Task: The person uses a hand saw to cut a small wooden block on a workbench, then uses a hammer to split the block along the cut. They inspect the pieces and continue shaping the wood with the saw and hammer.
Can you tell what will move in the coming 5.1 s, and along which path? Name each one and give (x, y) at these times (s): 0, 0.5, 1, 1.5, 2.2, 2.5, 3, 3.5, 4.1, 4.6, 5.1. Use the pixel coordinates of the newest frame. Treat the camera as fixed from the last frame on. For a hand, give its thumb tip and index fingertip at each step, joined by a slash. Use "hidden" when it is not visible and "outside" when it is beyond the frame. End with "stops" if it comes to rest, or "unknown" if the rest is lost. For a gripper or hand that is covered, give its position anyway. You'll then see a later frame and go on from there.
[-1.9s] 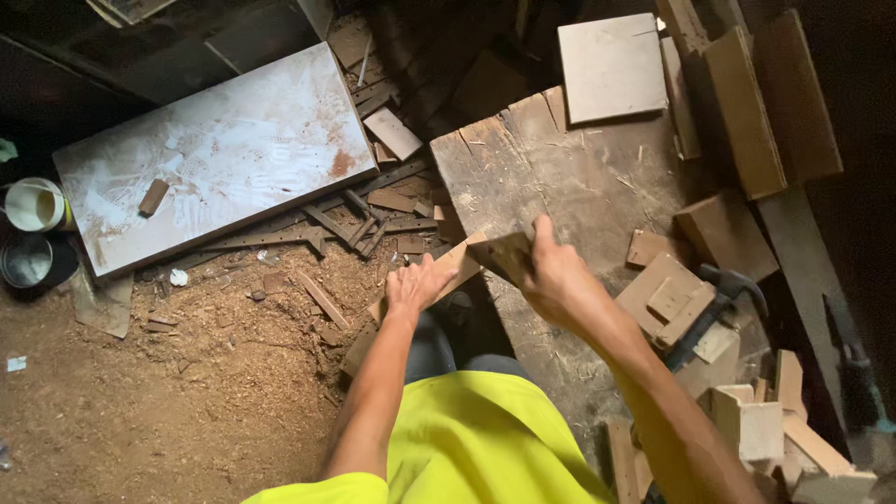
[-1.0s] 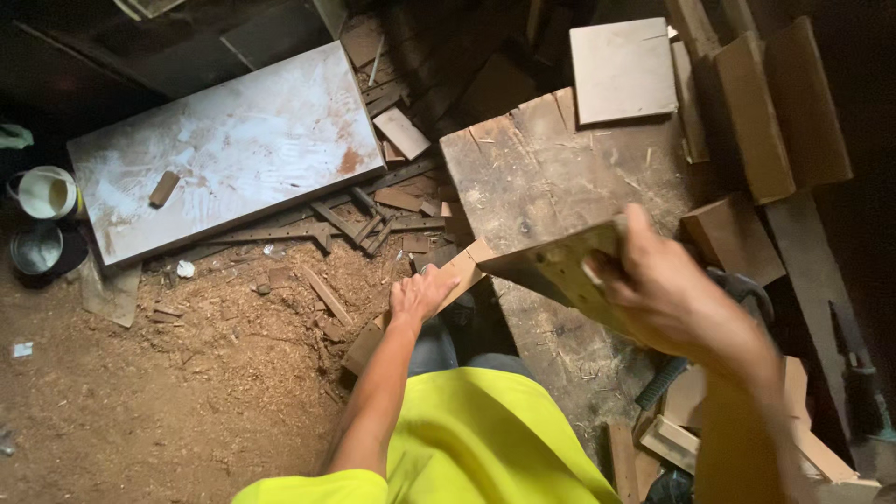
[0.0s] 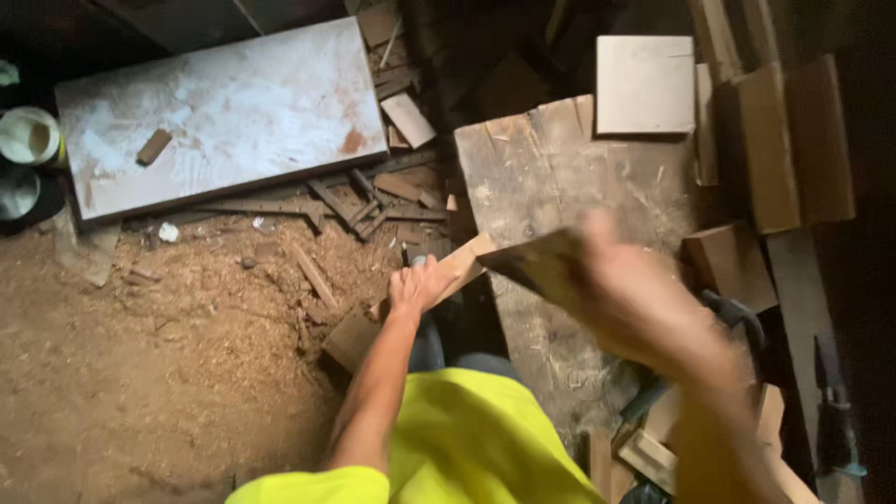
hand saw: (539, 266) (512, 254) (497, 252) (499, 253) (538, 279) (569, 258) (640, 241) (678, 235) (723, 224) (716, 239) (679, 248)
light wooden plank: (447, 273) (444, 273) (446, 276) (444, 274) (378, 308) (423, 283) (438, 279) (491, 246) (495, 231) (489, 239) (486, 237)
left hand: (460, 271)/(431, 263) (460, 272)/(432, 262) (461, 271)/(434, 264) (459, 269)/(432, 263) (406, 278)/(382, 267) (438, 271)/(414, 266) (451, 271)/(425, 262) (513, 275)/(507, 221) (500, 256)/(524, 231) (491, 265)/(520, 239) (481, 266)/(511, 237)
right hand: (556, 266)/(574, 278) (523, 249)/(544, 247) (512, 235)/(524, 240) (502, 236)/(521, 241) (532, 244)/(554, 238) (594, 235)/(618, 234) (706, 253)/(710, 241) (608, 288)/(622, 274) (555, 336)/(563, 312) (548, 343)/(557, 331) (522, 337)/(534, 332)

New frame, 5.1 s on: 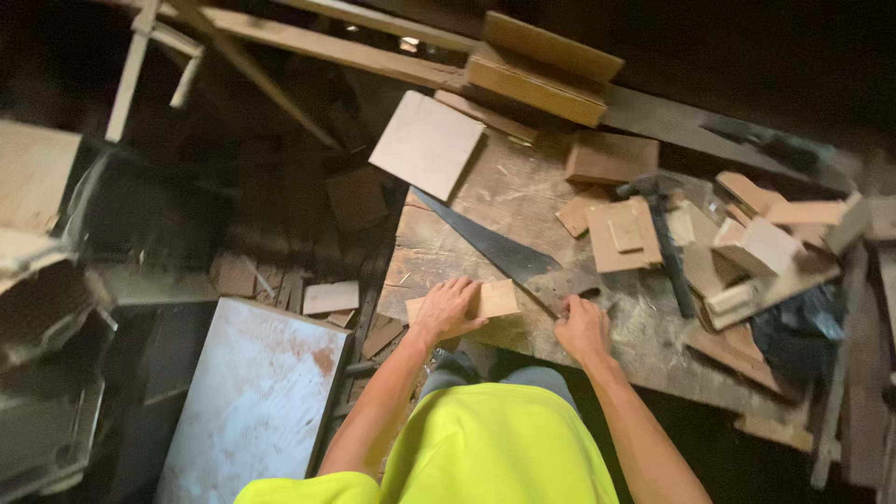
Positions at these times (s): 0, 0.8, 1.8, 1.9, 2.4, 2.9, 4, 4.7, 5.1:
hand saw: (515, 262) (556, 244) stops
light wooden plank: (463, 304) (523, 269) (567, 284) (571, 288) (538, 266) (522, 252) (564, 265) (563, 269) (610, 279)
left hand: (483, 323)/(476, 284) (485, 255)/(465, 229) (508, 278)/(517, 273) (517, 283)/(517, 274) (511, 294)/(514, 277) (474, 237)/(471, 228) (507, 260)/(506, 248) (580, 256)/(584, 231) (529, 288)/(537, 256)
right hand: (564, 323)/(568, 310) (579, 291)/(577, 281) (611, 301)/(610, 287) (616, 303)/(614, 286) (563, 264)/(564, 254) (583, 281)/(580, 266) (619, 302)/(626, 268) (529, 301)/(529, 287) (587, 289)/(588, 277)

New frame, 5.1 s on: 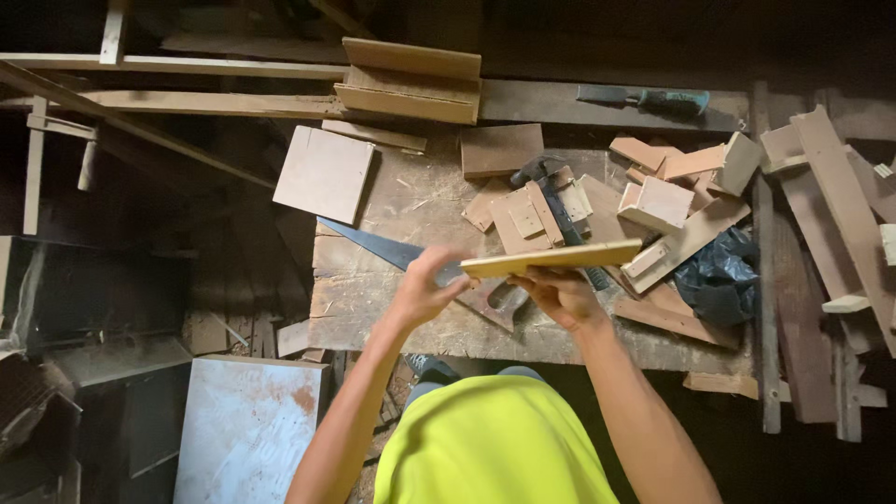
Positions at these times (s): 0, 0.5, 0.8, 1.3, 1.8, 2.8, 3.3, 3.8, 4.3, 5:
hand saw: (409, 259) (409, 259) (409, 259) (409, 259) (440, 247) (448, 235) stops
light wooden plank: (552, 258) (599, 200) (511, 234) (466, 254) (384, 313) (423, 345) (459, 344) (510, 275) (500, 271) (445, 333)
black claw hammer: (557, 210) (557, 210) (557, 210) (557, 210) (557, 210) (557, 210) (557, 210) (557, 210) (554, 149) (317, 437)
left hand: (474, 286)/(474, 252) (370, 194)/(414, 171) (387, 170)/(449, 137) (453, 261)/(453, 260) (367, 310)/(401, 293) (414, 352)/(420, 353) (470, 377)/(434, 344) (507, 299)/(488, 279) (506, 284)/(499, 289) (456, 342)/(455, 349)
right hand: (532, 273)/(531, 260) (574, 200)/(558, 195) (506, 245)/(503, 240) (514, 239)/(522, 242) (494, 296)/(489, 278) (430, 296)/(432, 291) (471, 300)/(475, 297) (542, 233)/(548, 227) (586, 212)/(598, 217) (509, 323)/(507, 307)

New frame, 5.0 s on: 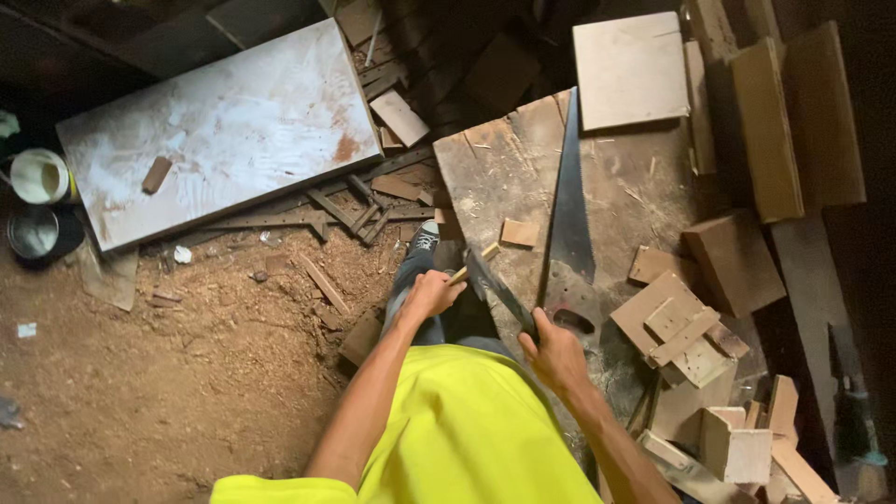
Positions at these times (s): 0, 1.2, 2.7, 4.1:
black claw hammer: (505, 294) (516, 279) stops

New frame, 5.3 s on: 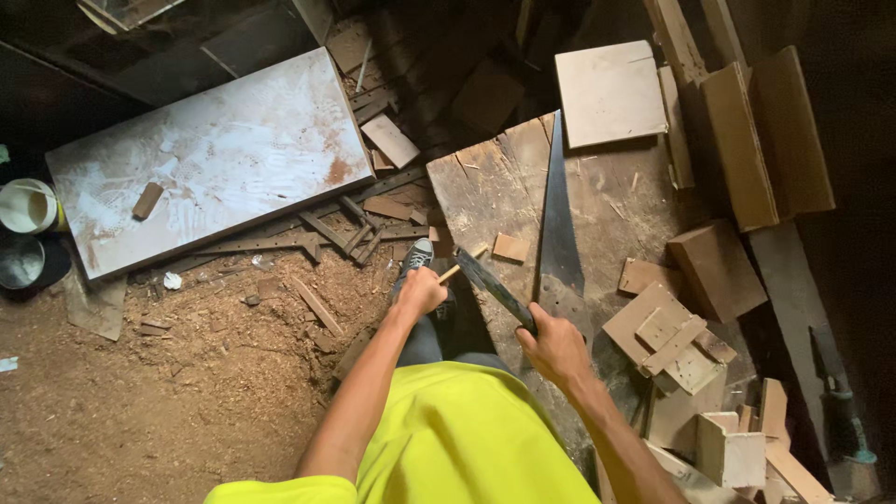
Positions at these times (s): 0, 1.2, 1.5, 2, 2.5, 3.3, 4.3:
light wooden plank: (455, 269) (451, 298) (453, 303) (456, 302) (457, 301) (456, 305) (457, 311)
black claw hammer: (497, 290) (530, 273) (524, 275) (494, 269) (498, 275) (480, 281) (494, 292)
left hand: (440, 287)/(440, 283) (460, 294)/(454, 309) (460, 297)/(460, 307) (468, 291)/(457, 299) stops
right hand: (521, 328)/(533, 327) (541, 322)/(539, 324) (533, 319)/(535, 326) (502, 301)/(516, 311) (508, 309)/(520, 314) (499, 312)/(513, 318) (503, 316)/(518, 321)

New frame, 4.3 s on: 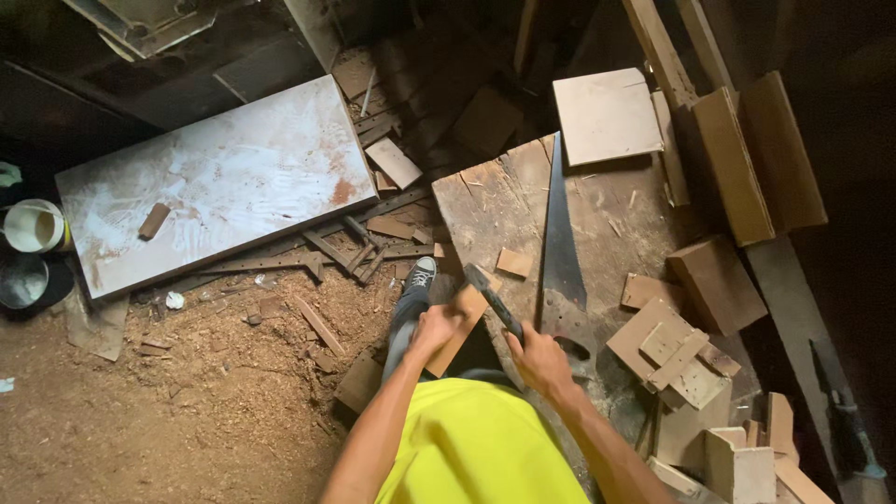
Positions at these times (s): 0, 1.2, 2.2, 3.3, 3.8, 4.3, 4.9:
light wooden plank: (459, 325) (457, 320) (456, 300) (461, 300) (454, 311) stops
black claw hammer: (497, 305) (496, 300) (504, 276) (492, 279) (495, 285) (487, 273) (496, 284)
right hand: (506, 329)/(521, 335) (505, 328)/(516, 339) (514, 311)/(520, 326) (500, 309)/(513, 322) (506, 311)/(515, 336) (495, 303)/(508, 315) (507, 314)/(517, 328)

